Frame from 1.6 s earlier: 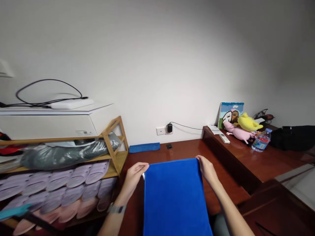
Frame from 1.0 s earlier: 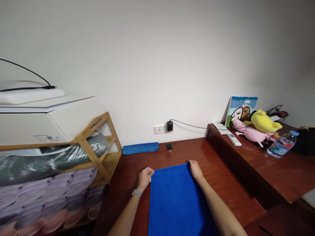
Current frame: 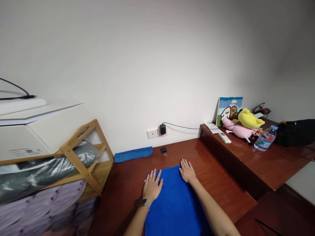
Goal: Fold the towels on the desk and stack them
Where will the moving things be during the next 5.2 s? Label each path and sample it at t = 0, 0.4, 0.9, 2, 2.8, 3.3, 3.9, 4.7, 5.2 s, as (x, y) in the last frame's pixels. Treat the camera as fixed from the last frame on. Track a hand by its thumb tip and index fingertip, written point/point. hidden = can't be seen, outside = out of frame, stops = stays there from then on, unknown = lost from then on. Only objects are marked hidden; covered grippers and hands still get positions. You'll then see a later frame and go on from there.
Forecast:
dark blue towel: (171, 199) (171, 197) (170, 197) (170, 199) (171, 204) (172, 203) (171, 204) stops
left hand: (161, 179)/(161, 171) (163, 180)/(162, 171) (164, 180)/(165, 171) (164, 191)/(164, 180) (156, 221)/(156, 205) outside/(159, 219) (159, 235)/(155, 215) (161, 228)/(158, 209) (159, 218)/(155, 202)
right hand: (180, 168)/(180, 161) (169, 177)/(169, 169) (167, 176)/(166, 168) (169, 187)/(168, 176) (189, 200)/(189, 188) (194, 214)/(193, 199) (192, 211)/(193, 196) (187, 207)/(189, 192) (189, 198)/(191, 186)

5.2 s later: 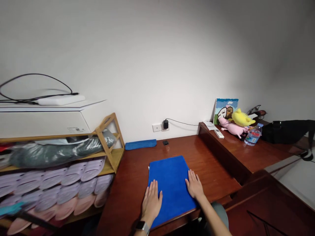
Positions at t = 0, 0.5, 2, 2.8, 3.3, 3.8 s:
dark blue towel: (170, 185) (168, 185) (178, 184) (195, 164) (193, 148) (193, 146)
left hand: (160, 192)/(157, 181) (161, 170)/(160, 164) (136, 182)/(134, 174) (135, 183)/(133, 176) (133, 184)/(131, 179) unknown
right hand: (185, 180)/(187, 172) (172, 165)/(172, 158) (185, 174)/(188, 167) (190, 165)/(190, 160) (186, 151)/(188, 148) (185, 148)/(186, 145)

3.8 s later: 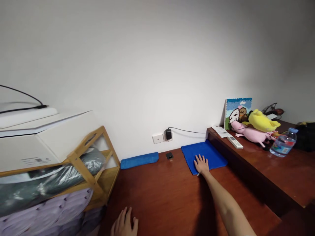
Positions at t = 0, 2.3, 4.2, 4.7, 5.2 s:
light blue towel: (140, 160) (154, 224) outside (175, 228) (173, 222)
right hand: (195, 160)/(196, 156) (254, 159)/(244, 151) unknown

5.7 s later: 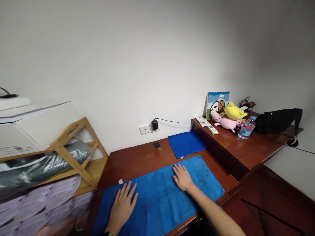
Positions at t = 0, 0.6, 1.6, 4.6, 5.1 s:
light blue towel: (158, 195) (160, 195) (158, 201) (141, 218) (125, 235)
left hand: (136, 193)/(136, 183) (122, 197)/(117, 188) (134, 195)/(130, 185) outside/(141, 224) unknown
right hand: (173, 176)/(172, 167) (192, 163)/(194, 157) (178, 175)/(178, 166) (148, 163)/(144, 165) (98, 206)/(93, 211)

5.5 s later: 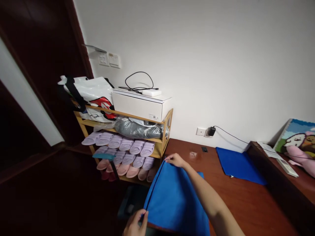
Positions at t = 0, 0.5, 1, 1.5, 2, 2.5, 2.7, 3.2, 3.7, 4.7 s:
light blue towel: (176, 199) (195, 172) (216, 199) (198, 188) (196, 185) (197, 185) (195, 185) (199, 186) stops
right hand: (165, 162)/(164, 162) (236, 157)/(230, 153) (254, 167)/(248, 164) (214, 163)/(212, 161) (199, 166)/(198, 160) (203, 164)/(204, 159) (204, 166)/(204, 160) (201, 182)/(202, 174) (203, 196)/(203, 185) (217, 199)/(219, 188)

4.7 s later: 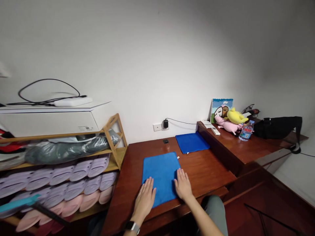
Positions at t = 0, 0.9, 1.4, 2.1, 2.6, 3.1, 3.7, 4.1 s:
light blue towel: (161, 176) (161, 177) (163, 178) (162, 183) (164, 183) (163, 183) (163, 182) (161, 181)
left hand: (155, 189)/(154, 179) (156, 191)/(155, 181) (161, 182)/(161, 174) (154, 185)/(153, 176) (161, 175)/(162, 168) (161, 170)/(162, 163) (159, 166)/(159, 160) (150, 165)/(149, 159)
right hand: (175, 179)/(177, 170) (173, 182)/(174, 173) (165, 180)/(165, 172) (169, 179)/(170, 170) (164, 174)/(165, 167) (162, 168)/(162, 162) (161, 164)/(161, 159) (170, 159)/(171, 153)

